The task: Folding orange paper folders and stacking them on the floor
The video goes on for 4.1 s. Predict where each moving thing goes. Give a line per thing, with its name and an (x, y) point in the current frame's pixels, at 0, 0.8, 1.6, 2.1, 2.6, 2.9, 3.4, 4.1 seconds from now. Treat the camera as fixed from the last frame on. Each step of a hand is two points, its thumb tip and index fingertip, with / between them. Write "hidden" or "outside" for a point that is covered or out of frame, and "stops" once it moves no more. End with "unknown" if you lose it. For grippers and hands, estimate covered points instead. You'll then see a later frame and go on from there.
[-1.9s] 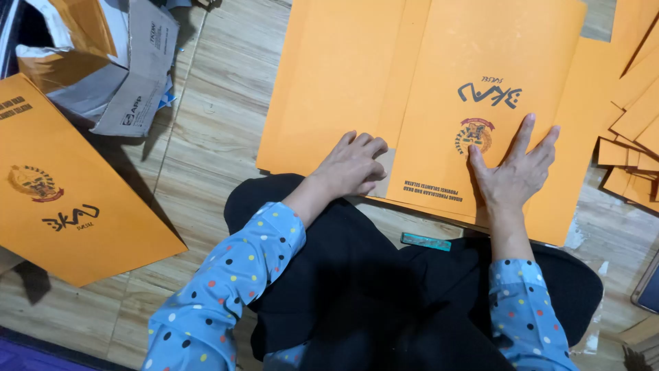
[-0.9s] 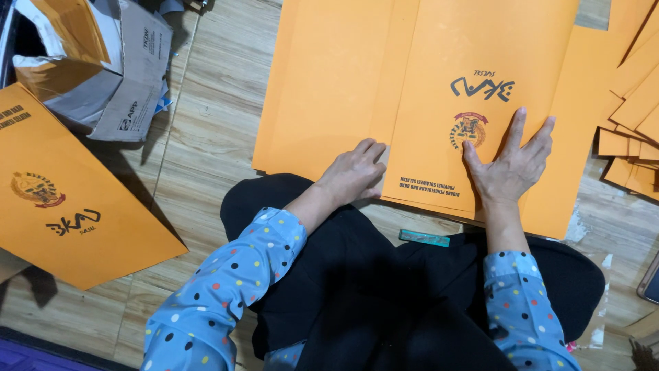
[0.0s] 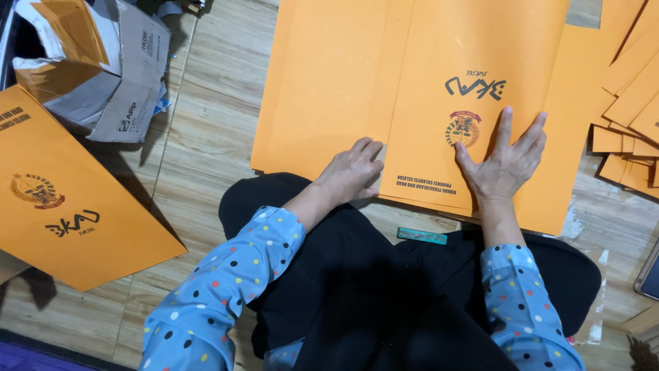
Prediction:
right hand: (458, 139)/(509, 107) (467, 136)/(520, 106) (471, 123)/(521, 96) (471, 124)/(524, 97) (468, 127)/(519, 98) (467, 126)/(519, 98) stops

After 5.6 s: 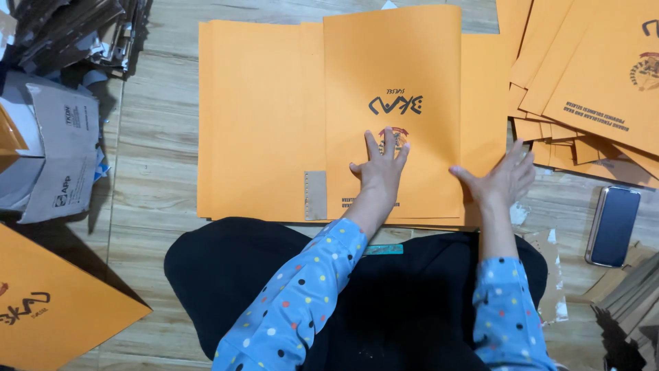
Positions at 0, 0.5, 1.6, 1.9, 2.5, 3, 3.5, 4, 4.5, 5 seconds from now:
orange printed paper folder: (385, 117) (388, 121) (384, 128) (384, 133) (357, 111) (355, 111) (356, 103) (355, 95) (353, 100) (348, 109)
small teal rectangular tool: (381, 249) (381, 249) (381, 249) (377, 249) (368, 247) (394, 191) (420, 116) (452, 31) (445, 53) (384, 222)
left hand: (375, 185)/(404, 149) (373, 179)/(404, 147) (377, 177)/(406, 148) (443, 194)/(468, 182) (389, 205)/(395, 196) (361, 201)/(389, 160) (355, 196)/(381, 150) (364, 179)/(383, 152) (360, 181)/(380, 148) (356, 195)/(379, 149)
right hand: (454, 169)/(522, 140) (456, 63)/(533, 34) (450, 228)/(508, 183) (395, 261)/(401, 265) (374, 251)/(376, 245) (399, 200)/(402, 191) (425, 128)/(431, 120) (453, 44)/(463, 34) (445, 67)/(456, 55) (392, 232)/(394, 226)

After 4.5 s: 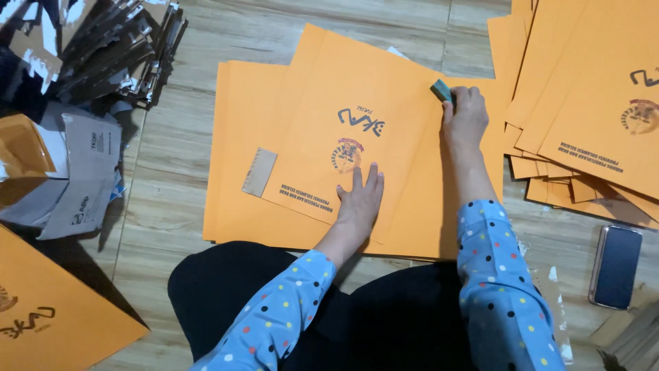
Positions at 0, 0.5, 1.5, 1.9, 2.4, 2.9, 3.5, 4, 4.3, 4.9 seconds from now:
orange printed paper folder: (354, 134) (348, 161) (349, 168) (440, 168) (508, 156) outside stops
orange printed paper folder: (252, 124) (252, 124) (252, 124) (252, 124) (252, 124) (252, 124) (252, 124) (358, 167) (362, 166) (366, 175)
small brown cardboard strip: (259, 172) (259, 172) (249, 181) (236, 187) stops
small teal rectangular tool: (444, 93) (384, 249) (371, 279) stops
left hand: (360, 209)/(381, 178) (356, 222)/(379, 179) (278, 200)/(263, 176) (275, 199)/(252, 178) (275, 202)/(249, 178) (308, 220)/(286, 187) (339, 250)/(348, 243) (339, 249)/(348, 246) (341, 246)/(353, 238) (370, 221)/(378, 214)
right hand: (444, 105)/(453, 95) (391, 261)/(392, 255) (400, 216)/(407, 207) (483, 222)/(485, 212) (523, 225)/(529, 209) outside (497, 223)/(503, 221) (505, 219)/(505, 223) (525, 220)/(524, 226) (427, 219)/(462, 182)

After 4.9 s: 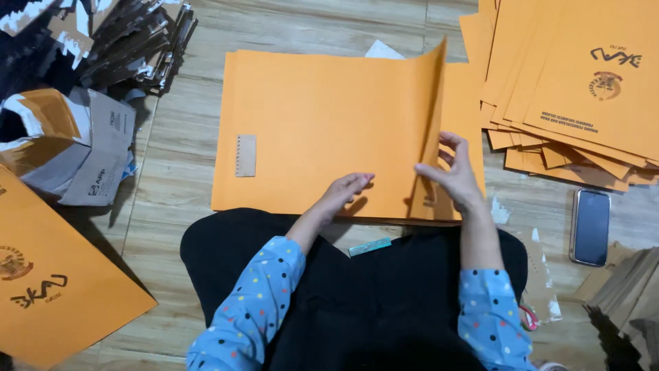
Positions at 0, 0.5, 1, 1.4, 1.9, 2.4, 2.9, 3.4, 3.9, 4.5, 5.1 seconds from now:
orange printed paper folder: (360, 136) (365, 133) (366, 132) (369, 133) (371, 134) (368, 133) (367, 133) (364, 138) (430, 113) (447, 66) (425, 86)
left hand: (366, 178)/(373, 175) (376, 164)/(377, 160) (383, 165)/(384, 164) (388, 167)/(388, 168) (389, 167)/(390, 167) (381, 163)/(382, 164) (386, 177)/(387, 175) (257, 175)/(265, 137) (255, 177)/(249, 143) (283, 86)/(275, 64) (273, 122)/(262, 101)
right hand: (416, 168)/(445, 136) (373, 191)/(408, 137) (373, 190)/(406, 138) (381, 190)/(406, 142) (387, 191)/(407, 142) (393, 186)/(420, 139) (392, 150)/(425, 132) (461, 148)/(470, 146) (542, 134)/(545, 129) (598, 139)/(625, 127) (533, 151)/(547, 146)

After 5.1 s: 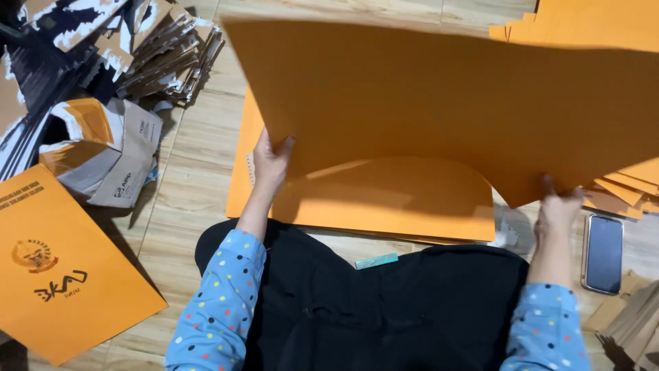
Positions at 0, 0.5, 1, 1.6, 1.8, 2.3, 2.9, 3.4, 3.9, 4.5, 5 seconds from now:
orange printed paper folder: (438, 108) (441, 151) (387, 144) stops
small brown cardboard strip: (253, 167) (253, 167) (253, 167) (253, 167) (253, 167) (253, 167) (260, 178) (322, 204) (327, 200) stops
left hand: (291, 137)/(282, 117) (332, 163)/(323, 152) (345, 163)/(338, 164) (333, 160)/(329, 156) (316, 170)/(315, 159) (314, 170)/(317, 158) (265, 195)/(264, 158) (321, 221)/(336, 177) (327, 221)/(335, 176) (321, 223)/(323, 179) (321, 222)/(322, 179)
right hand: (545, 174)/(559, 170) (526, 156)/(533, 168) (346, 181)/(356, 160) (394, 173)/(428, 137) stops

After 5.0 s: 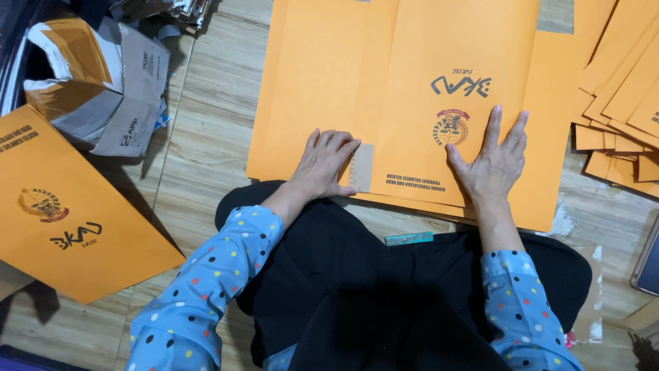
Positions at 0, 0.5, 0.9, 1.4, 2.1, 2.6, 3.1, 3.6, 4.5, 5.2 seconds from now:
left hand: (352, 193)/(357, 143) (351, 193)/(357, 143) (351, 193)/(357, 143) (351, 192)/(357, 146) (351, 183)/(356, 149) (351, 186)/(357, 147) (350, 193)/(357, 146) (350, 194)/(359, 143) (358, 186)/(355, 171) (356, 186)/(356, 174)

